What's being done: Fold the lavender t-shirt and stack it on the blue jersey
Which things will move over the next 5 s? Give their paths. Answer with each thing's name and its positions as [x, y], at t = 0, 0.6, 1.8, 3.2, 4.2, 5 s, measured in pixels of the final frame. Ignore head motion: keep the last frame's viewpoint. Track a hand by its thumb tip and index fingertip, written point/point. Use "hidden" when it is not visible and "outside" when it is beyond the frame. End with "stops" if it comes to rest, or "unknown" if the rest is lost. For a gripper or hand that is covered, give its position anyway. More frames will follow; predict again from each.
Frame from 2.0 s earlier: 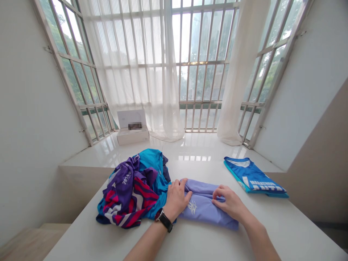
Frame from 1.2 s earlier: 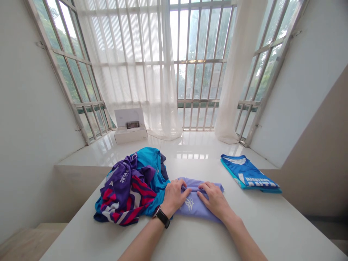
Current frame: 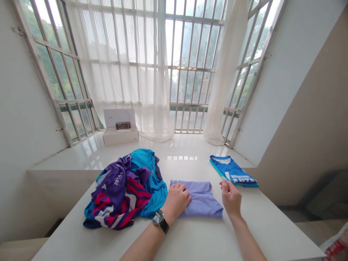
lavender t-shirt: [196, 199] [191, 200] [191, 189] [188, 188] [215, 178] [235, 163]
left hand: [191, 198]/[189, 197] [186, 193]/[187, 195] [180, 178]/[187, 183] [185, 187]/[177, 174] [179, 183]/[180, 183] [182, 182]/[182, 182]
right hand: [223, 182]/[219, 184] [195, 197]/[194, 186] [207, 199]/[202, 185] [193, 194]/[194, 190] [227, 176]/[224, 169] [243, 173]/[242, 167]

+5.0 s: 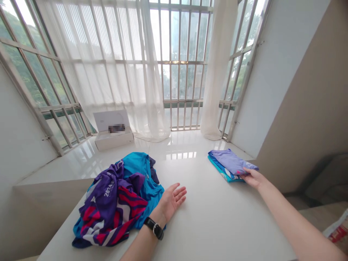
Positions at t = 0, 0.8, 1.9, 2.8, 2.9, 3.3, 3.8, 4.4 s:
purple jersey with pink stripes: [110, 206] [110, 206] [169, 227] [210, 227] [205, 231] [205, 251] outside outside
left hand: [178, 184]/[179, 184] [169, 178]/[167, 175] [154, 257]/[154, 215] [169, 238]/[172, 254] [160, 232]/[166, 248] outside/[172, 234] [149, 222]/[147, 216] [191, 223]/[197, 218]
right hand: [241, 168]/[240, 161] [248, 172]/[255, 169] [213, 210]/[208, 198] [190, 253]/[176, 229] [202, 237]/[188, 219] [236, 200]/[225, 192] [270, 237]/[241, 213] [195, 229]/[196, 234]

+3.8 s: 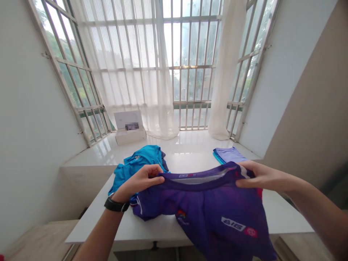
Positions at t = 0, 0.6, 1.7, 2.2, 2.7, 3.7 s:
purple jersey with pink stripes: [209, 207] [201, 215] [221, 211] [197, 222] [201, 191] [194, 198]
left hand: [165, 181]/[163, 180] [192, 182]/[197, 185] [164, 210]/[168, 206] [114, 193]/[115, 189] [149, 149]/[150, 149] [185, 182]/[180, 172]
right hand: [239, 186]/[227, 180] [194, 184]/[195, 189] [249, 170]/[258, 168] unknown

